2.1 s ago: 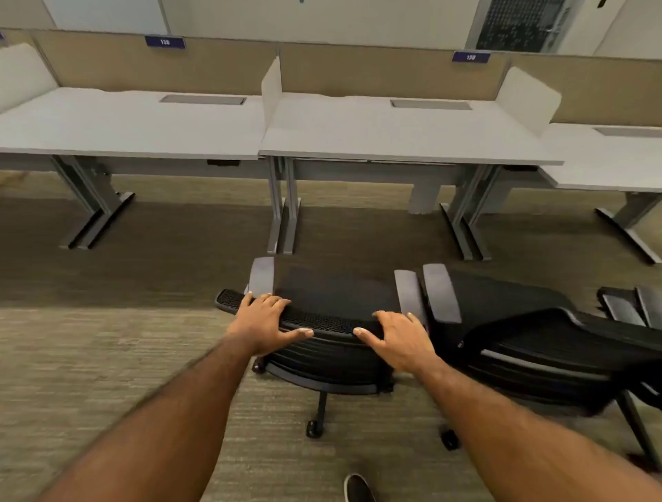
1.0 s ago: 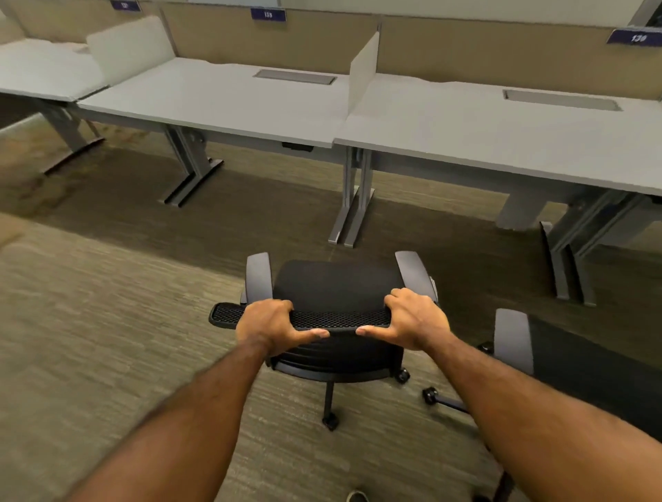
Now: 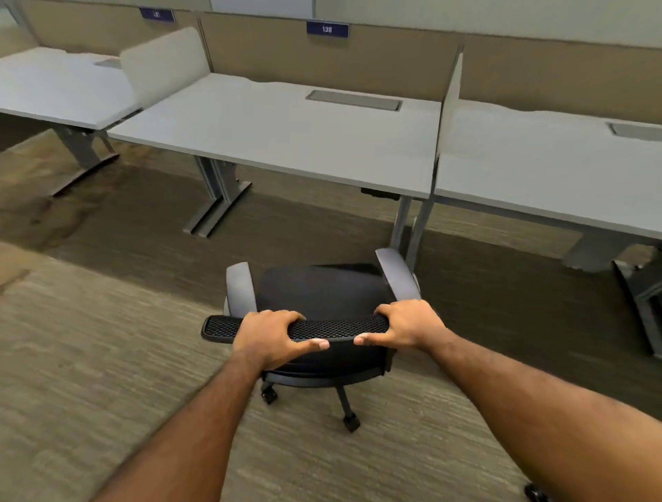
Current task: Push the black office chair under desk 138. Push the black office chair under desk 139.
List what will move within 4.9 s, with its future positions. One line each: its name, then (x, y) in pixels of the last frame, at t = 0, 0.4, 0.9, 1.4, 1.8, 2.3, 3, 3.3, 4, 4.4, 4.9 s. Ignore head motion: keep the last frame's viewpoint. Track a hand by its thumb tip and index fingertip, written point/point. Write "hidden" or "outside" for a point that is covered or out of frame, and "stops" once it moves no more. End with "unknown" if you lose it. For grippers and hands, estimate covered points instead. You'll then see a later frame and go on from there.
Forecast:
black mesh office chair: (319, 333) (277, 261) (253, 199) (227, 175) (224, 166) (230, 167) (287, 220) stops
left hand: (325, 338)/(304, 312) (270, 258)/(262, 248) (240, 197)/(239, 193) (216, 164)/(224, 164) (221, 151)/(229, 151) (231, 148)/(235, 146) (272, 181)/(297, 164) (298, 225)/(337, 206) outside outside unknown
right hand: (352, 336)/(377, 318) (290, 260)/(325, 260) (254, 196)/(289, 206) (226, 166)/(260, 180) (232, 152)/(264, 166) (241, 147)/(268, 160) (289, 186)/(328, 182) (321, 246)/(368, 250) outside unknown

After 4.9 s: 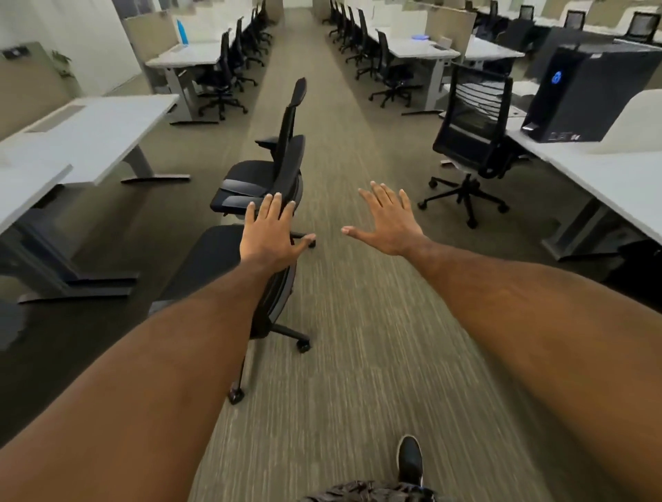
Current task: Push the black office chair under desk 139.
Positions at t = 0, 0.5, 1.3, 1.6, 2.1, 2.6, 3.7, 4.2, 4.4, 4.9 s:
black mesh office chair: (253, 279) (253, 279) (253, 279) (253, 279) (246, 273) (224, 279) (137, 278) (80, 285) (62, 287) (32, 290)
left hand: (312, 234)/(289, 200) (315, 176)/(286, 160) (267, 159)/(231, 172) (282, 166)/(250, 193) (291, 169)/(271, 196) (261, 174)/(241, 204) (131, 175)/(109, 210) (49, 191)/(27, 227) (24, 194)/(2, 229) outside
right hand: (345, 228)/(364, 188) (343, 172)/(344, 145) (288, 140)/(272, 127) (288, 144)/(267, 141) (297, 148)/(282, 163) (268, 151)/(252, 164) (123, 161)/(134, 169) (46, 170)/(66, 175) (22, 172)/(43, 180) (1, 176)/(4, 189)

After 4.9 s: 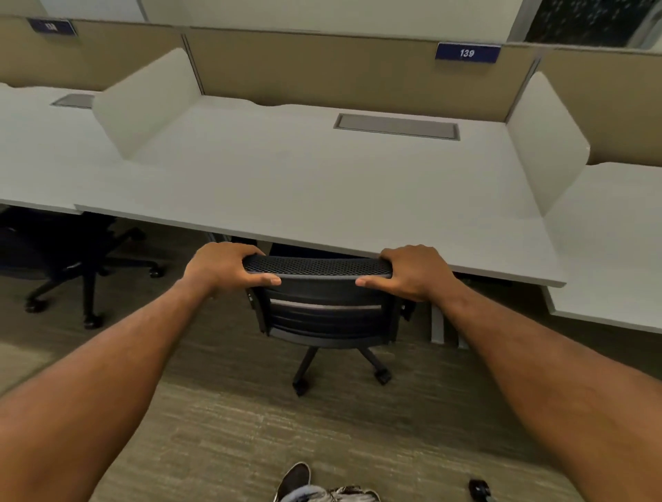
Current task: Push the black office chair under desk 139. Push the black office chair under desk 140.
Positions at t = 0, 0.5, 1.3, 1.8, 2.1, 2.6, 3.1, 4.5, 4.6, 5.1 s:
black mesh office chair: (326, 305) (317, 298) (375, 316) stops
left hand: (279, 275)/(266, 258) (254, 257)/(249, 243) (388, 338)/(423, 274) outside outside unknown
right hand: (357, 283)/(385, 272) (325, 270)/(362, 266) (416, 366)/(476, 333) outside unknown

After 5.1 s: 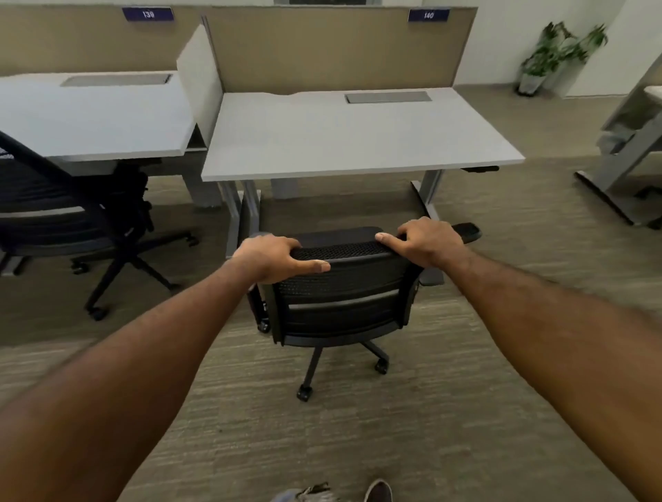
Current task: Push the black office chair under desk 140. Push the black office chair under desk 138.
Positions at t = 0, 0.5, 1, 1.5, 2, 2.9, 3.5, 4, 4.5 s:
black mesh office chair: (339, 290) (362, 247) (369, 211) (372, 201) (371, 195) (351, 213) (351, 213) hidden hidden
left hand: (332, 265)/(300, 253) (374, 196)/(338, 200) (383, 149)/(353, 156) (383, 131)/(359, 136) (368, 131)/(355, 127) (302, 85)/(262, 52) (114, 87)/(35, 49) outside outside
right hand: (374, 238)/(399, 249) (408, 175)/(421, 191) (427, 136)/(438, 152) (422, 126)/(438, 138) (418, 120)/(433, 134) (354, 72)/(355, 48) (165, 66)/(153, 29) outside outside

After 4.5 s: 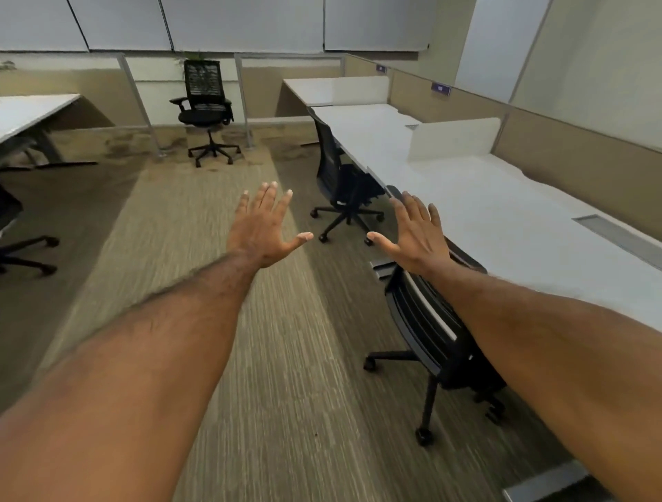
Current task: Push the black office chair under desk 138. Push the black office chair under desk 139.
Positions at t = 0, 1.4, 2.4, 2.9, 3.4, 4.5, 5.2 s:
black mesh office chair: (339, 178) (339, 178) (339, 178) (339, 178) (332, 181) (351, 210) (351, 210)
left hand: (310, 230)/(286, 186) (281, 109)/(274, 95) (298, 98)/(300, 90) (309, 108)/(317, 108) (315, 116)/(322, 122) (323, 108)/(341, 110) (309, 93)/(331, 86)
right hand: (370, 230)/(392, 196) (308, 111)/(321, 102) (310, 104)/(326, 102) (313, 109)/(331, 118) (315, 113)/(324, 127) (325, 111)/(341, 110) (302, 99)/(316, 92)

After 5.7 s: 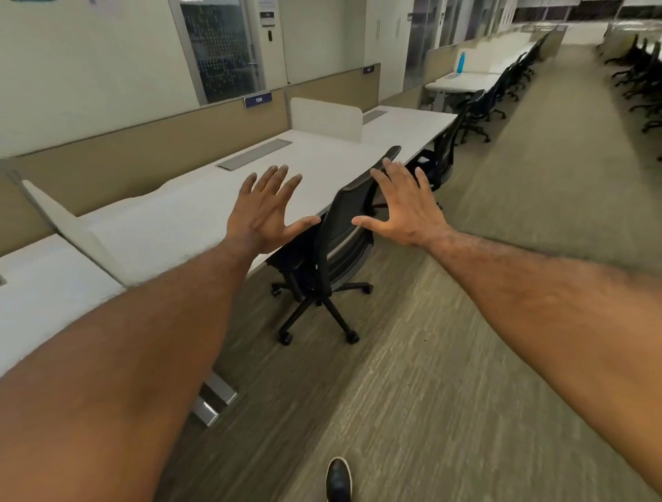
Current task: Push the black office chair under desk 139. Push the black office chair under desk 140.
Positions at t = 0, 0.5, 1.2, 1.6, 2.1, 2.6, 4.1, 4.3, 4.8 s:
black mesh office chair: (333, 248) (333, 248) (333, 248) (333, 248) (346, 236) (356, 216) (449, 113) stops
left hand: (315, 213)/(295, 174) (350, 174)/(333, 154) (383, 158)/(356, 148) (386, 163)/(357, 155) (380, 168)/(351, 178) (373, 164)/(350, 181) (435, 136)/(414, 126) (459, 137)/(442, 124) (498, 123)/(480, 116)
right hand: (356, 216)/(377, 167) (381, 174)/(396, 145) (409, 143)/(402, 124) (388, 142)/(379, 128) (385, 154)/(383, 164) (376, 157)/(378, 162) (444, 134)/(444, 123) (471, 133)/(471, 123) (508, 125)/(509, 115)

